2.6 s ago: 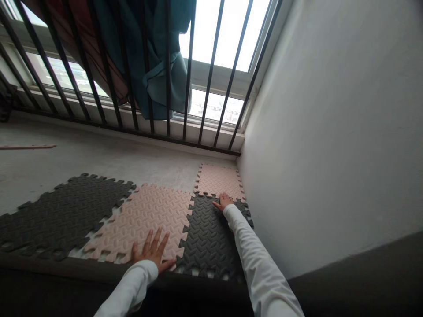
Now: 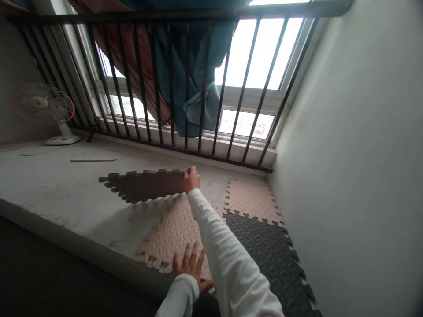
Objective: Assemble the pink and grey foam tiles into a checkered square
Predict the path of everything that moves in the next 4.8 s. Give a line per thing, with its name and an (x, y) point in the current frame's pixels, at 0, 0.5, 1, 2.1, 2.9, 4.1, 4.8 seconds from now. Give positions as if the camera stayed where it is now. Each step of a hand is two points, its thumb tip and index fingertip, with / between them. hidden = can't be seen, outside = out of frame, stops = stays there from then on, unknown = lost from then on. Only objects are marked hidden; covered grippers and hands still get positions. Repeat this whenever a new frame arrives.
grey foam tile: (147, 185) (205, 183) (207, 188) stops
right hand: (185, 171)/(185, 170) (213, 196)/(212, 193) (219, 203)/(218, 201) (222, 208)/(219, 205) (221, 208)/(223, 207) (203, 210)/(206, 203) (199, 205)/(196, 206)

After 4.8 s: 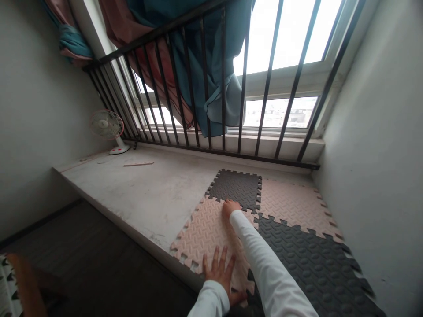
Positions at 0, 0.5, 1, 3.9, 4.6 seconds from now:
left hand: (244, 293)/(235, 254) (241, 292)/(234, 254) (237, 294)/(232, 256) (226, 278)/(231, 260) (234, 303)/(234, 274)
right hand: (226, 207)/(224, 207) (237, 204)/(251, 199) (246, 202)/(255, 197) (252, 192)/(258, 186) (275, 271)/(277, 251)

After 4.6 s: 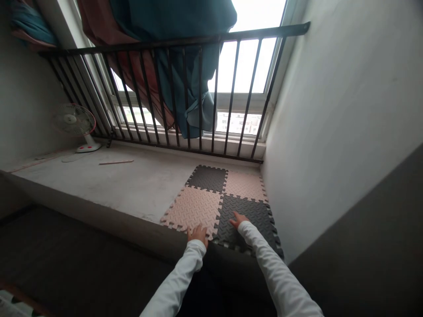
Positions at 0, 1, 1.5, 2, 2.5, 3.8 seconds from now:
left hand: (205, 240)/(206, 228) (201, 261)/(206, 245) (206, 238)/(207, 230) (212, 237)/(210, 228) (212, 235)/(211, 225) (201, 240)/(203, 234)
right hand: (229, 220)/(232, 212) (245, 256)/(246, 241) (223, 204)/(229, 196) (220, 203)/(226, 196) (226, 219)/(229, 205) (245, 234)/(250, 222)

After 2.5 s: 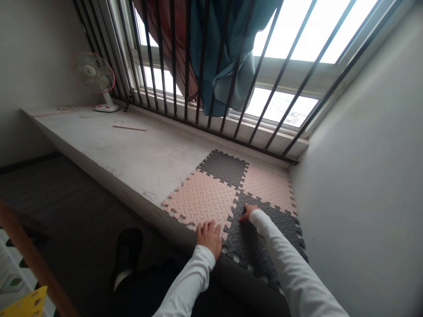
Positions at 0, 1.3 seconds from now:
left hand: (221, 238)/(221, 225) (206, 241)/(209, 233)
right hand: (239, 221)/(245, 205) (261, 248)/(269, 235)

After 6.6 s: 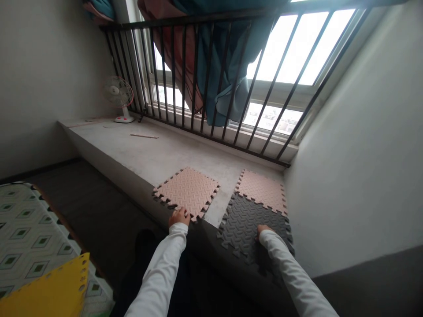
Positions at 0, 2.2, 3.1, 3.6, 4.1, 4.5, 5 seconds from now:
pink foam tile: (187, 191) (168, 189) (168, 189) hidden hidden hidden hidden
pink foam tile: (262, 189) (260, 170) (203, 193) (192, 190) (186, 191) stops
grey foam tile: (254, 233) (254, 233) (254, 233) (254, 233) (254, 233) (254, 233) (253, 214)
left hand: (187, 213)/(187, 213) (228, 252)/(231, 237) (192, 225)/(194, 223) (187, 221)/(186, 218) (187, 220)/(186, 218) (186, 217)/(184, 218) (185, 215)/(185, 217)
right hand: (257, 240)/(256, 231) (256, 144)/(258, 152) (222, 218)/(228, 209) (202, 210)/(210, 206) unknown

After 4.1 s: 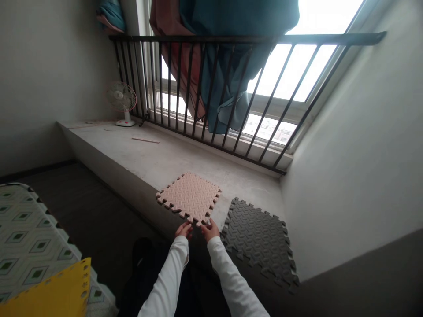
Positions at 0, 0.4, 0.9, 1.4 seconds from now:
grey foam tile: (258, 237) (258, 237) (254, 218) (183, 192)

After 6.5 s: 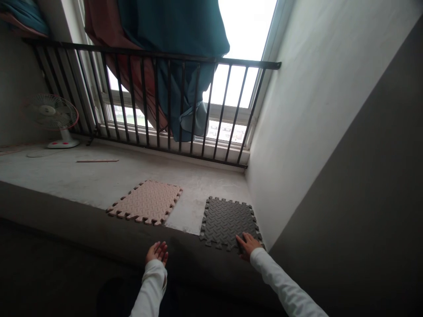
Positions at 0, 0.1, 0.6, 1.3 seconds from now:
right hand: (244, 260)/(236, 236) (243, 259)/(235, 236) (241, 256)/(236, 234) (241, 250)/(238, 232)

